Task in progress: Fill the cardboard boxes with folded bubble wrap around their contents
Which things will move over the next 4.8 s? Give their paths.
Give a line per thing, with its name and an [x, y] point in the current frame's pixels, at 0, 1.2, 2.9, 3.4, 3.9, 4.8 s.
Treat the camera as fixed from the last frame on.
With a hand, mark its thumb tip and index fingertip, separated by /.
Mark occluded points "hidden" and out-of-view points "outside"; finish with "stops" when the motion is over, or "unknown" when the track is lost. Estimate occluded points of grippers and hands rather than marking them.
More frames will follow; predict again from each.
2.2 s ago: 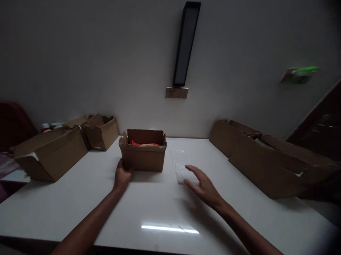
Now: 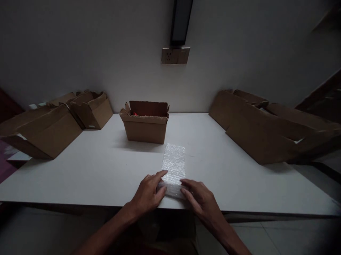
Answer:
cardboard box with red snack packets: [146, 123] [146, 123] [154, 160] [148, 158] [143, 155] [122, 144]
bubble wrap strip: [173, 171] [167, 178] hidden [135, 163] [138, 161] [138, 161]
left hand: [163, 187]/[168, 172] [160, 188]/[163, 170] [132, 177]/[145, 174] [121, 177]/[132, 175] [104, 170]/[92, 155] [104, 166]/[95, 156]
right hand: [186, 190]/[182, 183] [180, 197]/[176, 183] unknown

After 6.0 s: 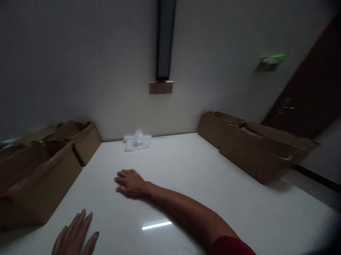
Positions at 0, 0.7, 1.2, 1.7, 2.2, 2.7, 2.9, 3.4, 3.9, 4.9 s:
cardboard box with white and blue snack packets: [262, 152] [297, 160] [186, 220] [145, 193] [136, 179] [137, 179] [135, 178] [131, 180] [137, 167] [143, 164]
bubble wrap sheet: [139, 137] [139, 137] [139, 137] [139, 137] [139, 137] [151, 133] [167, 137] [191, 182] [191, 182] [195, 212]
left hand: [92, 232]/[93, 213] [170, 203]/[164, 183] [150, 227]/[134, 196] [131, 212]/[119, 187] [119, 204]/[105, 191] [124, 201]/[110, 184] [118, 203]/[106, 190] [118, 204]/[106, 189] [125, 183]/[116, 170] outside/[178, 217]
right hand: [118, 191]/[120, 183] [248, 140]/[253, 147] [207, 193]/[203, 189] [176, 187]/[168, 187] unknown

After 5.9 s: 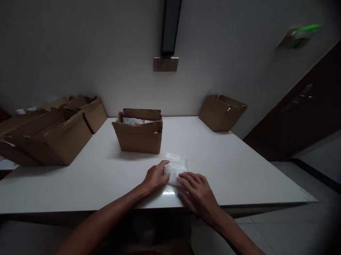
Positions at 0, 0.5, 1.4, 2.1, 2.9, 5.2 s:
cardboard box with white and blue snack packets: [139, 131] [139, 131] [143, 130] [137, 152] [127, 149] [107, 114]
bubble wrap sheet: [176, 169] [173, 181] [181, 176] [182, 129] [126, 153] hidden
left hand: [167, 174]/[169, 163] [164, 184]/[169, 170] [139, 137]/[143, 126] [115, 174]/[125, 174] [110, 170]/[118, 166] [117, 134]/[109, 128]
right hand: [183, 188]/[177, 180] [180, 181]/[176, 179] [185, 171]/[179, 167] [185, 128]/[190, 122] [137, 153]/[132, 161] [119, 128]/[120, 122]

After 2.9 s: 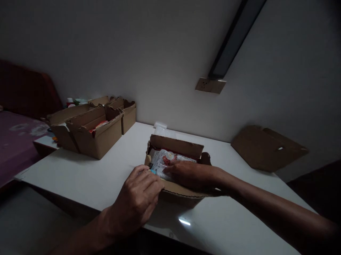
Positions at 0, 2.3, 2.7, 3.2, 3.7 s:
cardboard box with white and blue snack packets: [178, 172] [140, 119] stops
cardboard box with white product package: [266, 149] [266, 149] [266, 149] [266, 149] [254, 162]
left hand: [156, 189]/[168, 189] [144, 140]/[137, 132] [151, 154]/[147, 146] [194, 166]/[188, 156] [187, 161]/[182, 154]
right hand: [175, 173]/[167, 180] [146, 135]/[147, 129] [157, 148]/[157, 146] [273, 141]/[271, 142] [260, 160]/[256, 161]

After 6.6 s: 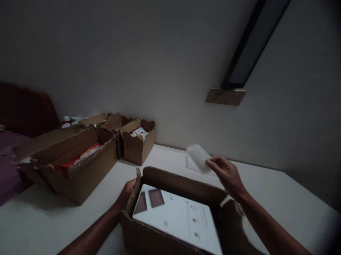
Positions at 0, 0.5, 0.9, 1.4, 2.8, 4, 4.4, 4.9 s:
cardboard box with white product package: hidden [163, 216] [172, 194] [179, 175] [184, 179] [200, 192] stops
curled bubble wrap strip: [199, 158] [239, 203] [239, 203] [235, 201] [245, 243] outside outside outside
right hand: [206, 160]/[206, 163] outside/[228, 254] [214, 243]/[205, 220] [249, 214]/[247, 204] [272, 245]/[262, 230] [269, 235]/[259, 214] [252, 236]/[248, 227] [251, 242]/[239, 231]

